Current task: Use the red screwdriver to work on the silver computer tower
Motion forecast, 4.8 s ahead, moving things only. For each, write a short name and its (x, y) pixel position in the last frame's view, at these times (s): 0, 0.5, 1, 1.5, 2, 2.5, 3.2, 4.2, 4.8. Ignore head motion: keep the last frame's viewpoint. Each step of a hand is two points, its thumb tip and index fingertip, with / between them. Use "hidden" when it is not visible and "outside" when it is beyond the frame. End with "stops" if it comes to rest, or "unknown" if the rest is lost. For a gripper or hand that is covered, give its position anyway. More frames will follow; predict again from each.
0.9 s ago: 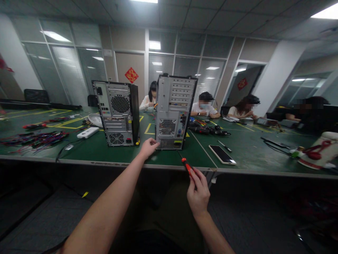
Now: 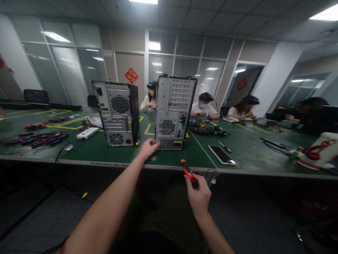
right hand: (187, 176)/(190, 175) (190, 176)/(190, 170) (193, 178)/(191, 169) (192, 177)/(191, 172) (190, 176)/(191, 174) (193, 177)/(196, 170) (191, 177)/(191, 172) (189, 176)/(191, 174) (192, 177)/(192, 170)

